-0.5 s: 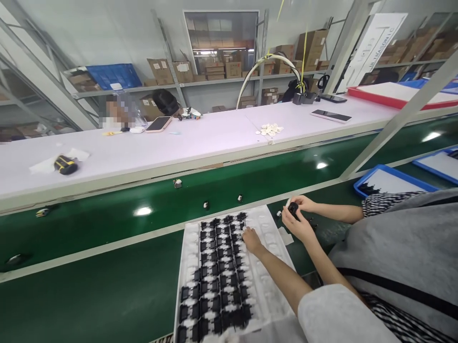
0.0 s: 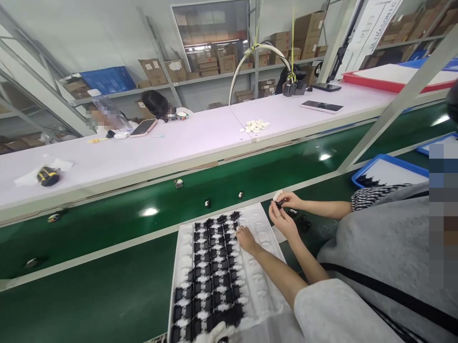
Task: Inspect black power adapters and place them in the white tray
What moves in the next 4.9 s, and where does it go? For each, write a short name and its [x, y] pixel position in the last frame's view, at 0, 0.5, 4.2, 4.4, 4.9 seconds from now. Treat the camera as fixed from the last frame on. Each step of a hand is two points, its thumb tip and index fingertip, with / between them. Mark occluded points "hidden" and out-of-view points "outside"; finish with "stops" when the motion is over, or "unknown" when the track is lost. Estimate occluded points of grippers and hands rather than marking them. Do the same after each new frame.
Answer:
black adapter body: hidden [219, 325] [248, 328] [248, 334] outside
black two-pin plug cap: hidden [242, 241] [270, 326] [268, 336] outside
right hand: [272, 205]/[267, 203] [241, 237]/[237, 239] [280, 274]/[273, 268] outside/[262, 313] outside/[259, 318]

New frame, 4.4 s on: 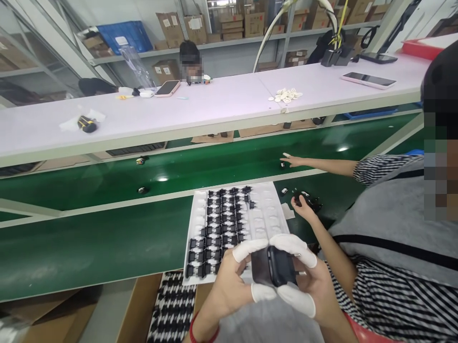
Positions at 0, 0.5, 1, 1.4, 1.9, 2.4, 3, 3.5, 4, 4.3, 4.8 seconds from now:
black adapter body: [261, 267] [266, 271] [274, 278] [268, 268] [259, 266] [253, 263] [245, 254] [246, 252] [260, 265] [262, 265] [254, 235]
black two-pin plug cap: [283, 267] [288, 270] [303, 279] [294, 265] [280, 260] [253, 239] [246, 233] [248, 229] [262, 236] [266, 234] [253, 226]
left hand: [275, 297]/[264, 243] [286, 306]/[274, 249] [293, 316]/[272, 261] [287, 298]/[270, 251] [278, 290]/[263, 252] [247, 256]/[251, 222] [240, 238]/[249, 223] [236, 224]/[269, 230] [234, 241]/[249, 225] [246, 266]/[257, 234] [254, 233]/[253, 224]
right hand: [273, 292]/[280, 250] [281, 298]/[282, 249] [300, 303]/[283, 258] [268, 261]/[268, 238] [258, 266]/[259, 240] [280, 251]/[262, 219] [243, 259]/[245, 229] [244, 271]/[260, 222] [257, 284]/[272, 238] [261, 283]/[276, 234] [265, 220]/[258, 219]

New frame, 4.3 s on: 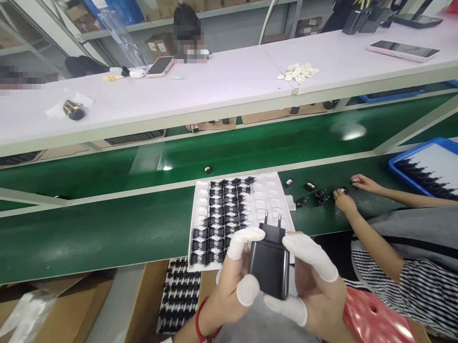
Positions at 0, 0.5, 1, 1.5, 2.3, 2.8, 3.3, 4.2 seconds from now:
black adapter body: [269, 270] [257, 229] [297, 183] [311, 168] [312, 171] [312, 171] [312, 171] hidden
black two-pin plug cap: [273, 235] [256, 219] [290, 180] [306, 167] [308, 172] [308, 172] [308, 172] hidden
black adapter body: [208, 170] [208, 170] [208, 170] [208, 170] [202, 196] [200, 207] [188, 256] [203, 252]
left hand: [252, 278]/[263, 237] [258, 227]/[256, 217] [270, 209]/[266, 200] [248, 224]/[247, 221] unknown
right hand: [270, 297]/[289, 245] [270, 215]/[262, 212] [295, 176]/[295, 177] [308, 161]/[311, 160] [238, 196]/[238, 192] [246, 235]/[248, 232] [243, 237]/[243, 232] [252, 233]/[249, 233]

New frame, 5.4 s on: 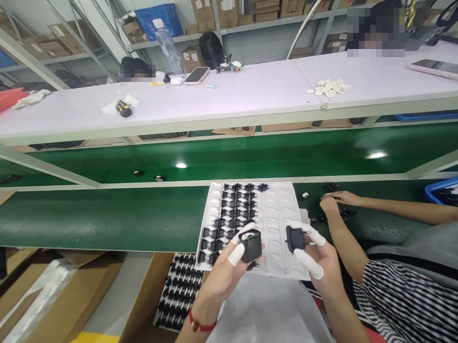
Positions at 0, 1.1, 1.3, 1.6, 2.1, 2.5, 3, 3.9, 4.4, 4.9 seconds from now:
black adapter body: [251, 246] [261, 268] [261, 269] [259, 266] [261, 268] [260, 265] [259, 261] [264, 276] [262, 270] [261, 269]
black two-pin plug cap: [295, 239] [284, 270] [285, 270] [284, 265] [288, 267] [285, 262] [281, 255] [292, 274] [290, 267] [286, 266]
left hand: [246, 242]/[255, 235] [278, 294]/[271, 240] [279, 294]/[272, 238] [279, 291]/[271, 236] [284, 295]/[279, 236] [281, 291]/[273, 235] [286, 284]/[278, 238] [299, 320]/[278, 248] [295, 307]/[277, 243] [288, 299]/[274, 241]
right hand: [290, 247]/[293, 226] [278, 290]/[277, 247] [280, 289]/[272, 246] [278, 283]/[267, 244] [294, 283]/[280, 243] [282, 275]/[282, 231] [285, 267]/[276, 218] [293, 289]/[283, 251] [290, 274]/[282, 244] [282, 292]/[271, 249]

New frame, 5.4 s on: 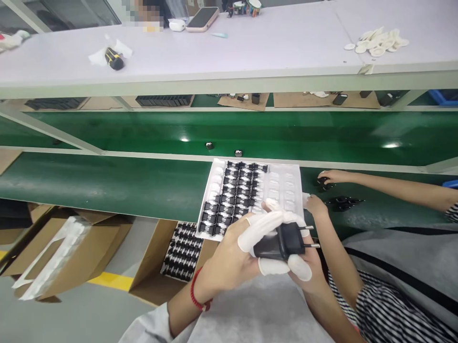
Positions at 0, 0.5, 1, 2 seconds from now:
black adapter body: [268, 245] [269, 233] [252, 218] hidden
black two-pin plug cap: [291, 239] [272, 208] [253, 205] hidden
left hand: [290, 270]/[290, 219] [256, 215]/[274, 205] [256, 209]/[256, 204] [229, 226]/[228, 221]
right hand: [284, 253]/[272, 211] [260, 240]/[279, 212] [258, 228]/[260, 205] unknown

